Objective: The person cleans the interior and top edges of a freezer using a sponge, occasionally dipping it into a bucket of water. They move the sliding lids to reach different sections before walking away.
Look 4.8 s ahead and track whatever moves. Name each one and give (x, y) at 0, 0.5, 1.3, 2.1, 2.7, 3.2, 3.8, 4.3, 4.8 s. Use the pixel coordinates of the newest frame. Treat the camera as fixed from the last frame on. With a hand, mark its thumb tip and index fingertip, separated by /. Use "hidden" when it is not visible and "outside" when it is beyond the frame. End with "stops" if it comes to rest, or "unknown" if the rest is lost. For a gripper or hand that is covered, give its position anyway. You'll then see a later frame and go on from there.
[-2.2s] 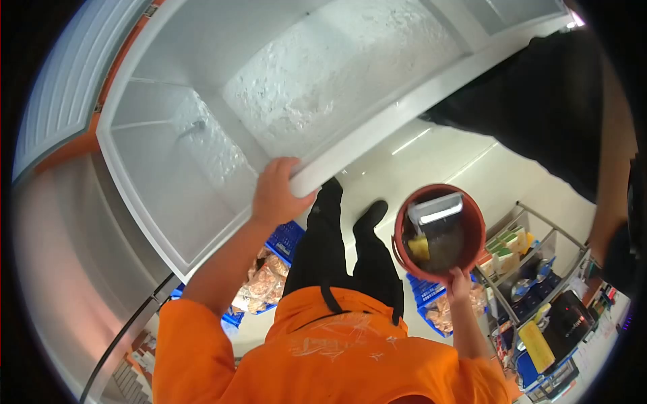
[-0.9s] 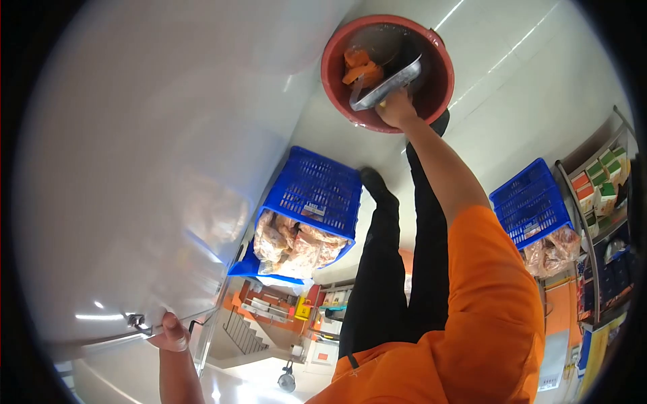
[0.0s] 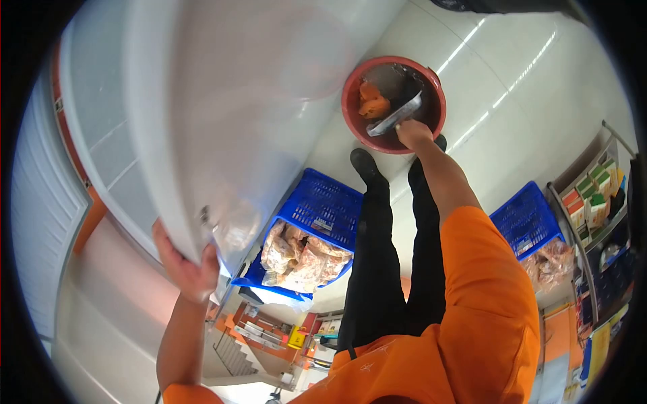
yellow sponge: (398, 127) (295, 208) (218, 29) (248, 24) (277, 23) outside outside (328, 63) (234, 40)
left hand: (212, 245)/(177, 214) (193, 271)/(141, 224) (220, 28)/(212, 28) (232, 6)/(219, 3) (275, 31)/(265, 24) outside outside (325, 65)/(336, 57) (236, 47)/(232, 36)
right hand: (398, 126)/(405, 129) (295, 193)/(345, 162) unknown

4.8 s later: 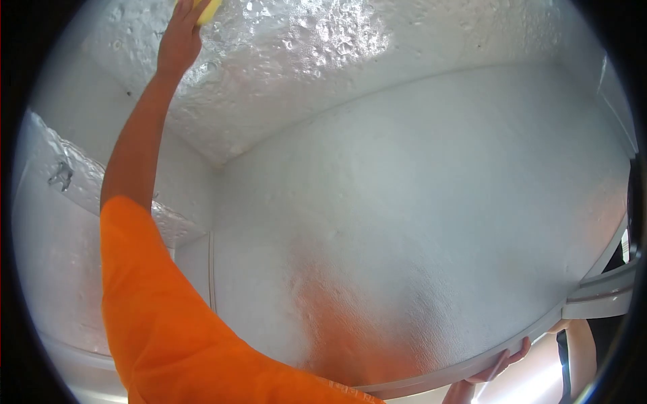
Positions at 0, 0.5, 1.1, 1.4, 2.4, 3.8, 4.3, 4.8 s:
yellow sponge: (206, 9) (220, 148) (210, 147) (211, 152) (262, 134) (353, 323) (418, 361) (385, 302)
left hand: (201, 25)/outside (213, 155)/(222, 135) (213, 151)/(202, 140) (225, 150)/(206, 151) (282, 119)/(264, 127) (362, 329)/(367, 316) (416, 362)/(425, 356) (404, 307)/(388, 289)
right hand: (484, 363)/(516, 346) (477, 364)/(515, 347) (468, 365)/(502, 348) unknown

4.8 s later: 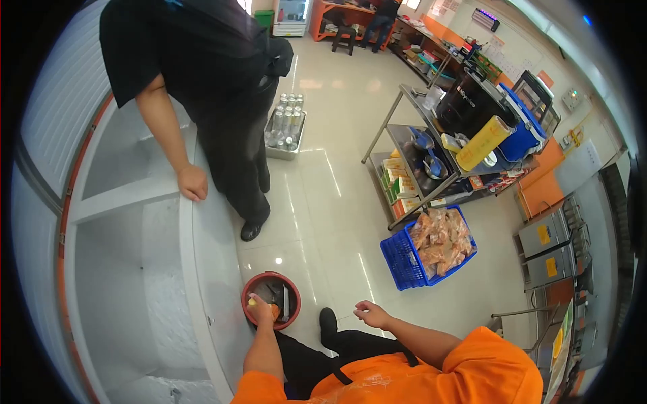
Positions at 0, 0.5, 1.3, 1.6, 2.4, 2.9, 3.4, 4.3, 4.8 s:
yellow sponge: (253, 302) (263, 297) (278, 290) (210, 289) (198, 320) (229, 293) (244, 354) (247, 361) (252, 356)
left hand: (254, 290)/(255, 298) (252, 290)/(260, 294) (279, 284)/(278, 283) (204, 283)/(207, 278) (199, 319)/(195, 318) (231, 299)/(228, 289) (245, 356)/(246, 347) (250, 359)/(244, 358) (252, 352)/(251, 357)
right hand: (355, 310)/(356, 304) (354, 311)/(355, 310) (334, 301)/(336, 300) (235, 261)/(238, 252) (187, 248)/(185, 227) (182, 251)/(185, 235) (189, 254)/(193, 238) (181, 244)/(192, 225) (184, 242)/(193, 226)

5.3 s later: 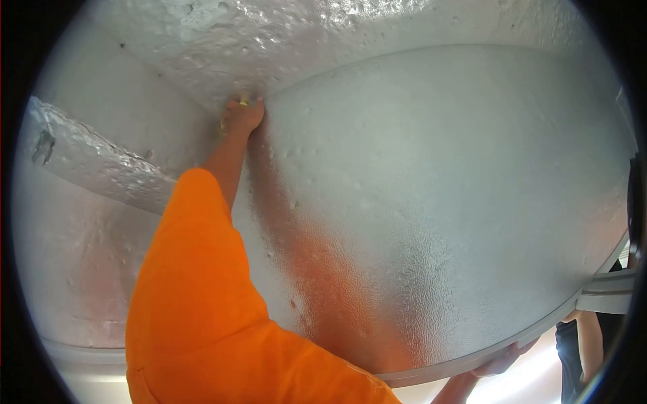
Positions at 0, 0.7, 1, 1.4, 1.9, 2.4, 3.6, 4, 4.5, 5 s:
yellow sponge: (239, 107) (250, 111) (265, 155) (322, 337) (410, 367) (405, 303) (412, 304) (410, 302) (407, 301) (404, 299)
left hand: (257, 101)/(230, 100) (259, 109)/(251, 107) (278, 157)/(268, 151) (354, 335)/(342, 321) (434, 368)/(435, 360) (434, 313)/(423, 292) (435, 303)/(419, 292) (436, 312)/(423, 299) (428, 297)/(420, 290) (421, 301)/(413, 293)
right hand: (524, 349)/(536, 328) (516, 345)/(536, 331) (511, 345)/(536, 336) (512, 359)/(531, 342) (362, 280)/(363, 272) (340, 283)/(335, 278) (353, 278)/(351, 272) (349, 278)/(348, 272) (340, 279)/(340, 274) (340, 284)/(337, 281)

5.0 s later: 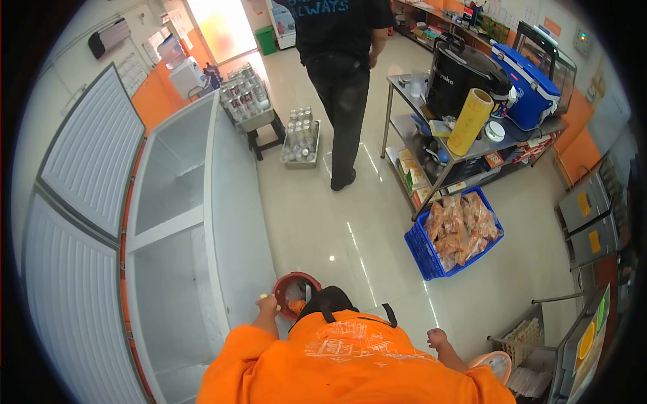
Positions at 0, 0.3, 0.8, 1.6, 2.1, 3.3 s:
yellow sponge: (269, 301) (269, 296) (261, 194) (219, 162) (189, 219) (129, 232)
left hand: (268, 291)/(265, 297) (269, 286)/(264, 290) (260, 193)/(256, 197) (216, 165)/(218, 167) (203, 234)/(205, 234) (202, 236)/(204, 236)
right hand: (427, 329)/(426, 330) (416, 299)/(416, 299) (385, 200)/(387, 201) (218, 160)/(213, 162) (197, 218)/(189, 226) (129, 228)/(127, 229)

